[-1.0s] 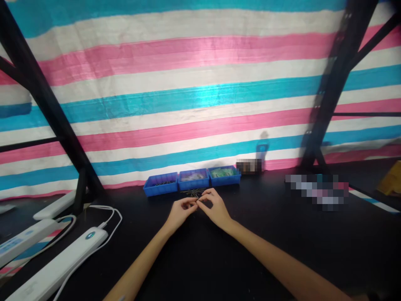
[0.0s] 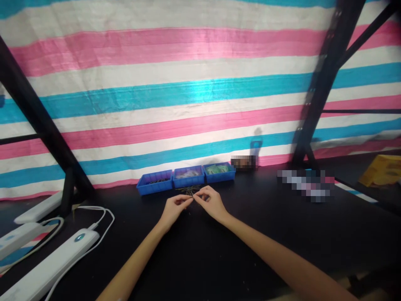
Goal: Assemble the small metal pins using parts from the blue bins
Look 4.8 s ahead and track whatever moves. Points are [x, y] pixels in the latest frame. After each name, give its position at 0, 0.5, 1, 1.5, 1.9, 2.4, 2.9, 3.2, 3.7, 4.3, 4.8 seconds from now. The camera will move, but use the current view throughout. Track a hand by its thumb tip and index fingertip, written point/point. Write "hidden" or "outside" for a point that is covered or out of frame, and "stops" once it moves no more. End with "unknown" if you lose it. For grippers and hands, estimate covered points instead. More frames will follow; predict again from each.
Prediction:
small metal pin: [193, 197] [172, 186] hidden hidden hidden hidden hidden hidden hidden hidden hidden
left hand: [193, 200]/[192, 198] [171, 187]/[171, 183] [159, 185]/[158, 178] [189, 205]/[193, 200] [189, 205]/[193, 200] [188, 205]/[192, 198] [187, 204]/[191, 199] [187, 203]/[192, 199] [188, 204]/[192, 200] [189, 203]/[190, 199] [190, 204]/[188, 205]
right hand: [196, 197]/[196, 198] [197, 196]/[197, 199] [196, 198]/[195, 201] [194, 205]/[192, 197] [193, 207]/[191, 196] stops

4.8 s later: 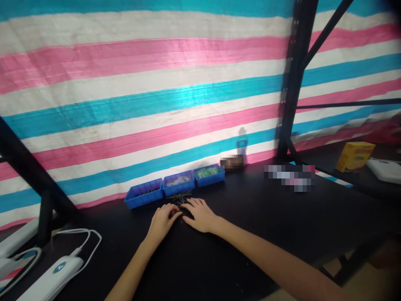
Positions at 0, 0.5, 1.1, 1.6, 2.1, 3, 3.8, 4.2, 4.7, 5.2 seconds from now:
small metal pin: hidden [182, 214] [183, 207] [183, 207] [181, 202] [184, 204] [147, 195] hidden hidden hidden
left hand: [181, 212]/[179, 213] [183, 213]/[182, 212] [182, 209]/[182, 210] [182, 208]/[183, 209] [179, 204]/[178, 204] [183, 207]/[182, 207] [147, 197]/[146, 194] [144, 196]/[140, 188] [177, 214]/[178, 210] [173, 210]/[173, 210]
right hand: [184, 218]/[182, 205] [184, 218]/[182, 205] [184, 219]/[182, 208] [185, 213]/[186, 213] [185, 204]/[184, 205] [185, 203]/[184, 206] [185, 202]/[185, 207] [185, 204]/[185, 207] [184, 218]/[181, 207] [184, 212]/[179, 205]

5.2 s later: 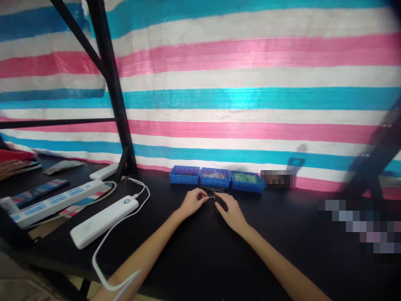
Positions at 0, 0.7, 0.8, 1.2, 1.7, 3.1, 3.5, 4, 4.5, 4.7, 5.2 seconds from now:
small metal pin: [208, 197] [215, 197] [216, 196] [219, 200] [194, 179] hidden hidden hidden hidden hidden hidden
left hand: [208, 197]/[207, 197] [215, 196]/[215, 194] [215, 197]/[215, 197] [219, 203]/[218, 202] [195, 179]/[194, 176] [213, 202]/[216, 198] [211, 201]/[213, 201] [210, 199]/[214, 201] [209, 197]/[206, 199] [208, 196]/[205, 198] [211, 202]/[211, 203]

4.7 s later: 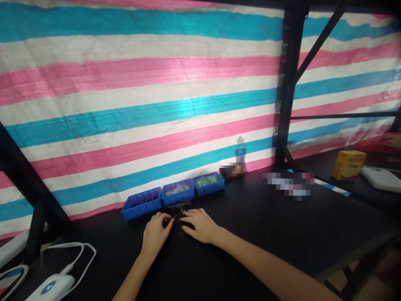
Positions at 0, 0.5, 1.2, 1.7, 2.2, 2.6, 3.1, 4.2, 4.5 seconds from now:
small metal pin: [174, 218] [180, 224] [183, 225] [177, 232] [174, 238] [180, 239] [181, 234] [181, 225] [182, 218]
left hand: [173, 219]/[172, 221] [178, 224]/[179, 224] [182, 223]/[183, 224] [176, 224]/[178, 221] [180, 230]/[180, 225] [178, 232]/[179, 229] [181, 240]/[181, 236] [181, 225]/[181, 224] [180, 220]/[179, 216]
right hand: [183, 228]/[180, 220] [184, 227]/[181, 219] [184, 227]/[185, 227] [184, 229]/[182, 225] [184, 229]/[182, 226] [185, 229]/[182, 226] [185, 229]/[183, 227] [184, 224]/[184, 224] [184, 223]/[185, 223]

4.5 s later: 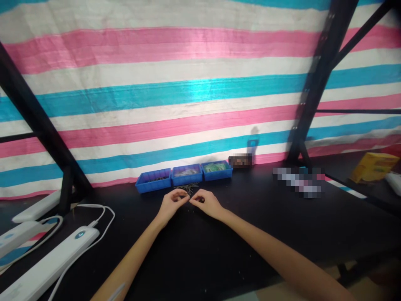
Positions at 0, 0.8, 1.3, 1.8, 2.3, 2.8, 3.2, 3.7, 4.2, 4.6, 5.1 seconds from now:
small metal pin: [190, 197] [190, 193] [152, 181] [146, 179] hidden hidden hidden hidden hidden hidden hidden
small metal pin: hidden hidden hidden hidden hidden hidden hidden [182, 198] [190, 199] stops
left hand: [189, 198]/[187, 195] [187, 195]/[186, 188] [151, 184]/[148, 179] [145, 179]/[141, 177] [168, 187]/[167, 177] [189, 203]/[192, 198] [183, 200]/[182, 200] [181, 198]/[179, 200] [189, 200]/[187, 202] [190, 202]/[190, 202] [190, 197]/[192, 195]

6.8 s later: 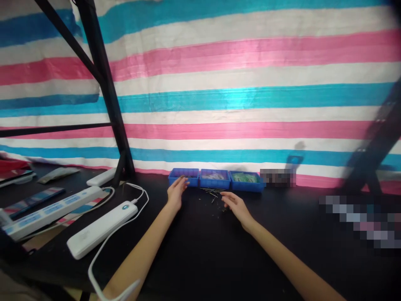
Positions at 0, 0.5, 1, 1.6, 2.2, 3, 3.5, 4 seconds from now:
small metal pin: hidden hidden hidden hidden [208, 202] [215, 202] [218, 199] [219, 200]
left hand: [186, 179]/[185, 177] [182, 178]/[184, 175] [212, 206]/[215, 196] [212, 206]/[215, 205] [209, 204]/[209, 202] [214, 203]/[212, 203] [216, 200]/[215, 201] [218, 202]/[217, 202]
right hand: [223, 197]/[220, 195] [221, 200]/[218, 198] [220, 204]/[217, 202] [221, 208]/[217, 203] [220, 210]/[215, 203] [221, 205]/[217, 204] [220, 201]/[218, 203] [221, 199]/[220, 202]

